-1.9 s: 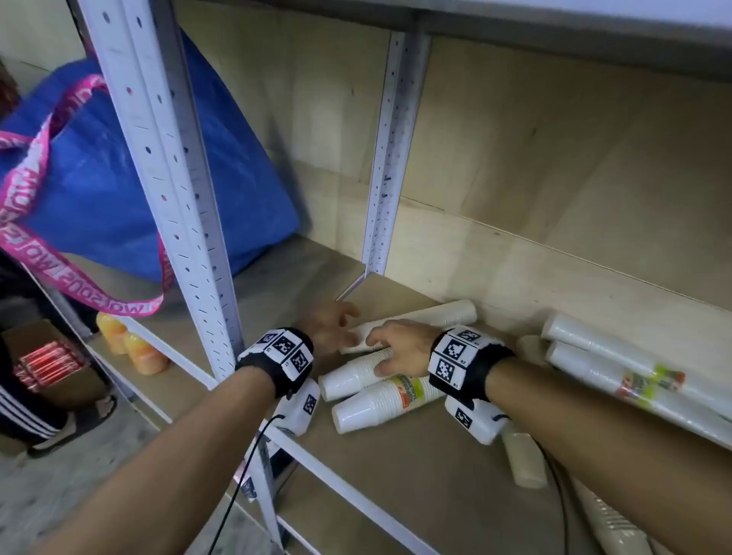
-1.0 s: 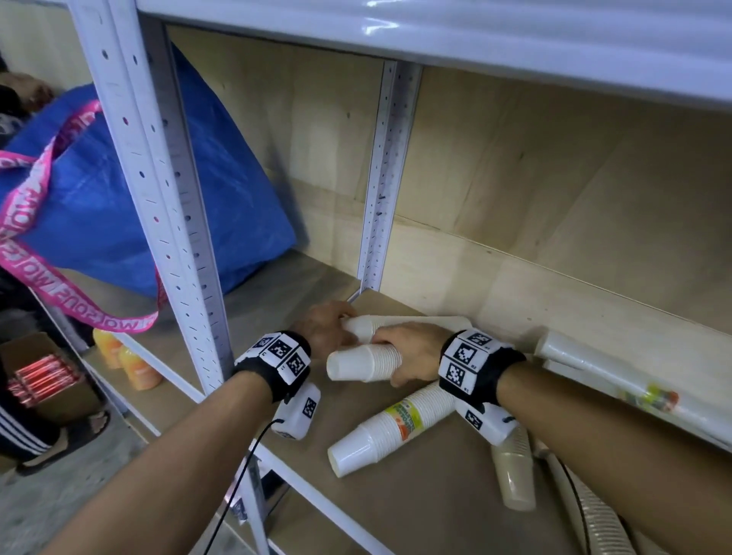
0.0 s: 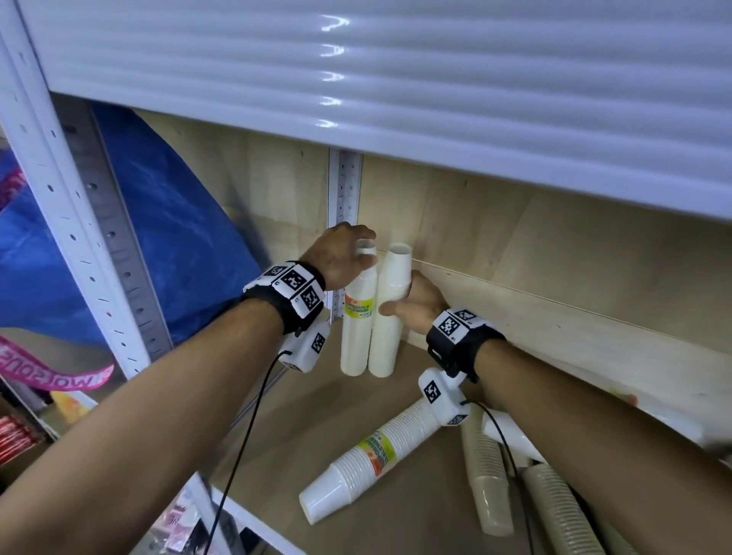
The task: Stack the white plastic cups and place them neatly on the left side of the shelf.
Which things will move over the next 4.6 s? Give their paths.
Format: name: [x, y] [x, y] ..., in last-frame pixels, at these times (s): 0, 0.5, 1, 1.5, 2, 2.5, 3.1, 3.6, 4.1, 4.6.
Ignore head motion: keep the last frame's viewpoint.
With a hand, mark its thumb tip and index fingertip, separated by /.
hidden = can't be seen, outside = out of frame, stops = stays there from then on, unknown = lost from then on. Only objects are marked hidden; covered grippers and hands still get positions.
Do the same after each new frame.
white plastic cup stack: [515, 437] [515, 437] [515, 437] [515, 437] [515, 437] [515, 437] [515, 437] [515, 437] [515, 437] outside
left hand: [373, 253]/[374, 232] [378, 255]/[377, 232] [375, 254]/[373, 232] [374, 253]/[372, 232] [376, 254]/[374, 234] [375, 257]/[373, 237] [374, 257]/[373, 237] [378, 256]/[373, 222] [376, 380]/[367, 352] [356, 509]/[351, 450]
right hand: [378, 309]/[391, 285] [397, 252]/[394, 220] [387, 246]/[394, 236] [384, 252]/[392, 242] [383, 252]/[396, 238] [390, 255]/[395, 245] [393, 258]/[390, 236] [398, 262]/[408, 228] [455, 401]/[456, 356] [504, 451]/[493, 408]

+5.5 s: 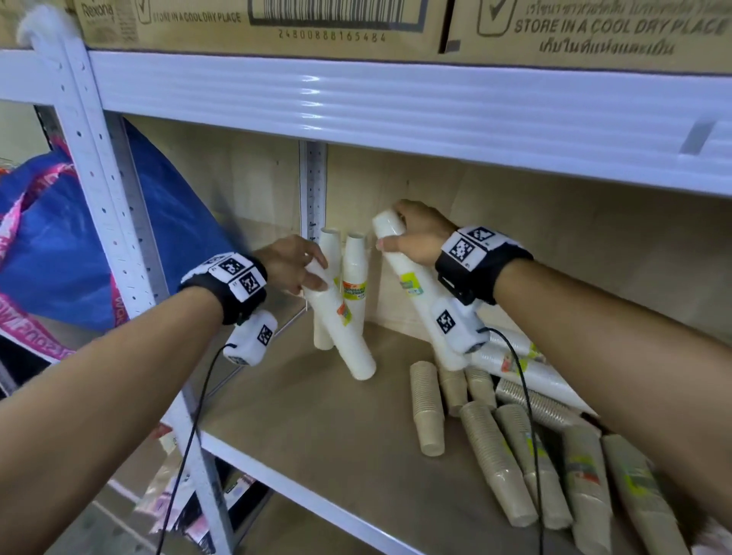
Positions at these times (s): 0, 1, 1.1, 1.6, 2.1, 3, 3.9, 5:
white plastic cup stack: [341, 320] [318, 305] [317, 305] [319, 305] [318, 306] [325, 305] stops
white plastic cup stack: [416, 286] [344, 300] [343, 300] [342, 300] [340, 301] [365, 272] stops
white plastic cup stack: [515, 338] [515, 338] [515, 338] [515, 338] [515, 338] [515, 338] [515, 338] [525, 310]
white plastic cup stack: [526, 371] [526, 371] [526, 371] [526, 371] [526, 371] [526, 371] [516, 355] [534, 350]
left hand: [324, 289]/[326, 273] [335, 261]/[332, 242] [333, 257]/[330, 243] [334, 253]/[331, 241] [330, 252]/[336, 243] [450, 245]/[454, 232] [489, 336]/[496, 322] [465, 324]/[477, 297]
right hand: [377, 244]/[390, 227] [338, 262]/[356, 243] [341, 260]/[355, 242] [345, 255]/[350, 242] [347, 258]/[351, 233] [480, 279]/[491, 262] [538, 389]/[541, 355] [572, 397]/[567, 362]

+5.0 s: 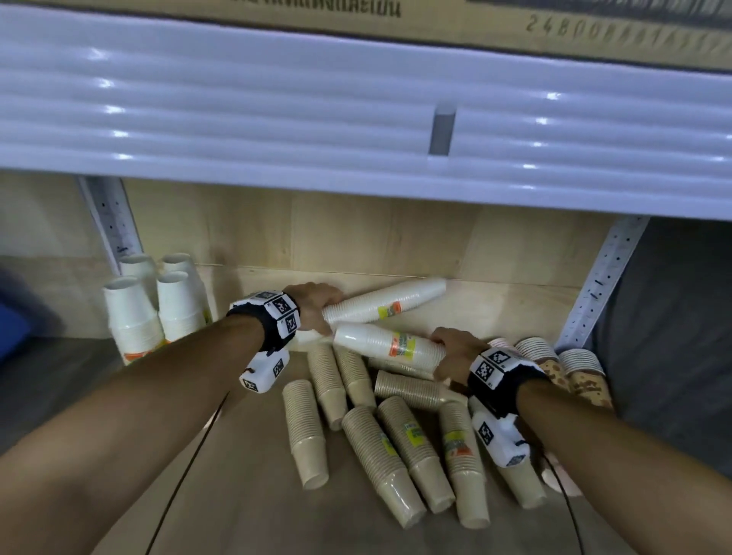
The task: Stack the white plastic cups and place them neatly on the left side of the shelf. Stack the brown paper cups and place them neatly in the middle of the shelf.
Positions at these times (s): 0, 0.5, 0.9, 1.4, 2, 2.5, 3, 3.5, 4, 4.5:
white plastic cup stack: [383, 304] [259, 264] [211, 332] [198, 392] [192, 403] [188, 405] [180, 409] [105, 390] [97, 397] [99, 382]
white plastic cup stack: [395, 347] [354, 295] [260, 331] [240, 387] [236, 394] [237, 391] [229, 394] [168, 380] [149, 391] [148, 366]
left hand: [331, 331]/[340, 298] [256, 336]/[244, 289] [222, 411]/[215, 360] [208, 464]/[206, 407] [197, 383]/[198, 348] [181, 333]/[188, 312] [177, 335]/[184, 313] [84, 320]/[100, 294] [76, 327]/[93, 301] [167, 269]/[173, 243]
right hand: [438, 375]/[430, 341] [364, 342]/[370, 311] [239, 392]/[252, 349] [226, 446]/[229, 416] [197, 364]/[215, 321] [204, 326]/[226, 307] [196, 328]/[213, 313] [130, 311]/[155, 291] [101, 326]/[127, 299] [186, 293]/[201, 273]

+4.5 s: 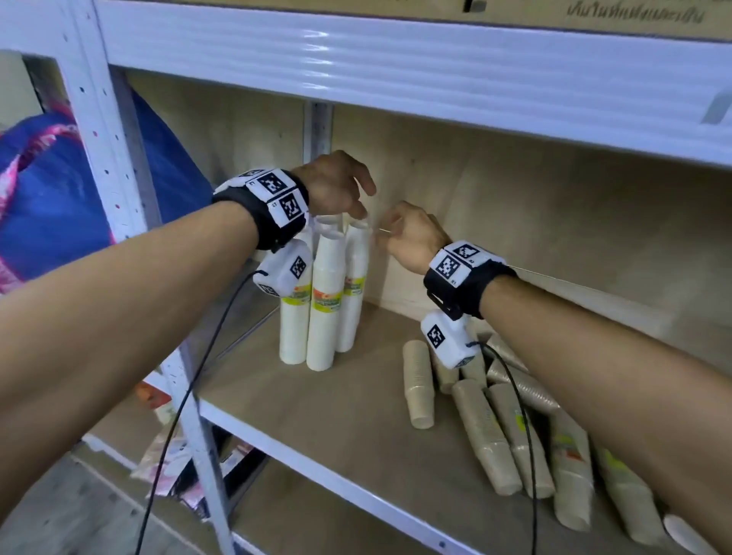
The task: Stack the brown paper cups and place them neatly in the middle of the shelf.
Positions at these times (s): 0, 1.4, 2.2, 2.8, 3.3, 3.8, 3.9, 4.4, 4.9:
brown paper cup stack: [419, 383] [424, 385] [419, 343] [399, 321] [395, 315] stops
brown paper cup stack: [486, 436] [472, 430] [473, 370] [427, 319] [417, 318] stops
left hand: [368, 213]/[373, 195] [414, 419]/[442, 394] [441, 341]/[432, 321] [404, 295]/[405, 273] [399, 301]/[396, 280] [401, 281]/[399, 276] [403, 280]/[401, 273] [402, 281]/[399, 275] [400, 280]/[398, 278]
right hand: [373, 235]/[384, 223] [460, 451]/[486, 408] [474, 349]/[484, 336] [427, 302]/[432, 284] [414, 300]/[415, 285] [414, 289]/[423, 283] [414, 293]/[419, 285] [417, 287]/[423, 284] [414, 286]/[427, 283]

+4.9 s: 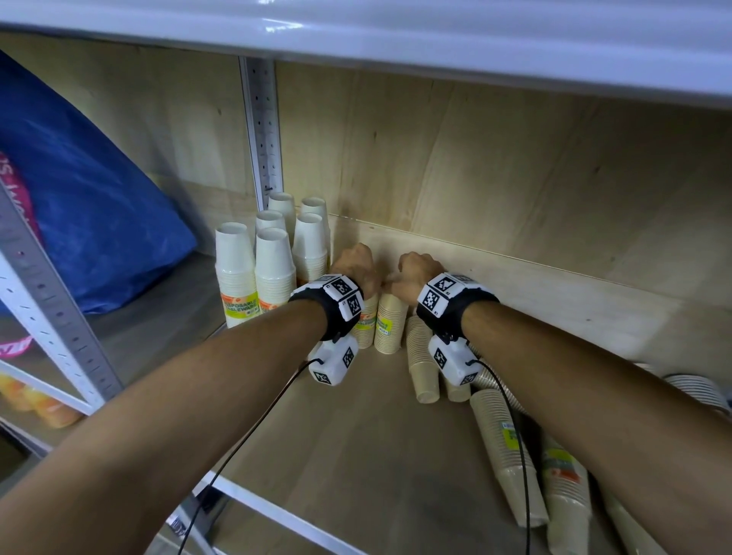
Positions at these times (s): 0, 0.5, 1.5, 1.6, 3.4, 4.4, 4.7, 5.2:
brown paper cup stack: [365, 318] [365, 320] [359, 301] stops
brown paper cup stack: [422, 360] [422, 360] [420, 365] [422, 366] [399, 371] [351, 347] stops
brown paper cup stack: [508, 455] [508, 455] [502, 468] [502, 464] [464, 417] [386, 354] stops
left hand: [369, 277]/[367, 275] [385, 268]/[383, 255] [423, 371]/[436, 350] [428, 378]/[436, 358] [423, 335]/[427, 305] [367, 315]/[366, 297] [375, 299]/[368, 296] [371, 295]/[366, 299]
right hand: [385, 283]/[401, 279] [398, 282]/[413, 273] [486, 429]/[516, 430] [490, 443]/[514, 435] [466, 365]/[482, 346] [389, 321]/[395, 307] [380, 313]/[397, 304] [380, 314]/[395, 307]

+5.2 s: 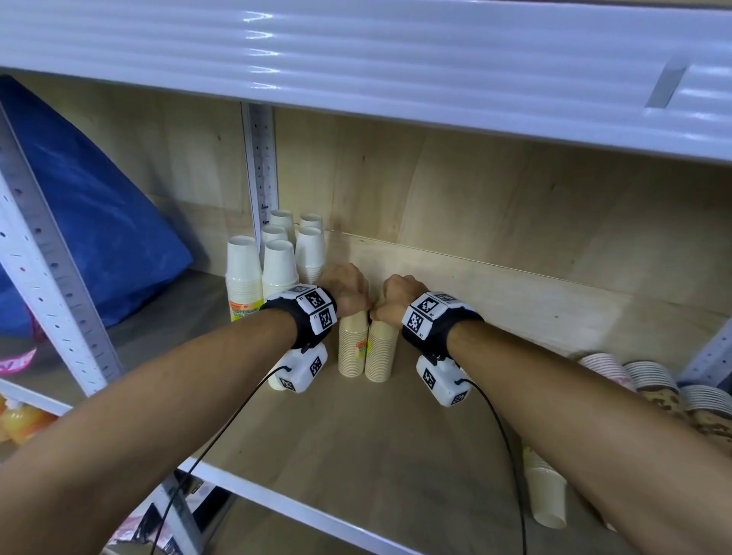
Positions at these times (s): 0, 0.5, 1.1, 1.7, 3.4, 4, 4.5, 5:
brown paper cup stack: [437, 356] [437, 356] [437, 356] [437, 356] [444, 356] [441, 375] [374, 378] [340, 361]
brown paper cup stack: [544, 484] [544, 484] [544, 484] [544, 484] [553, 456] [530, 423] [424, 390] [377, 369]
left hand: [366, 299]/[361, 304] [366, 301]/[361, 304] [361, 304]/[363, 305] [442, 278]/[442, 264] [454, 381]/[470, 380] [465, 353]/[455, 334] [383, 348]/[382, 326] [349, 339]/[347, 315]
right hand: [375, 316]/[388, 310] [375, 313]/[386, 308] [379, 310]/[382, 305] [455, 307]/[468, 294] [543, 466]/[568, 435] [500, 375]/[534, 357] [414, 351]/[421, 331] [368, 345]/[381, 327]

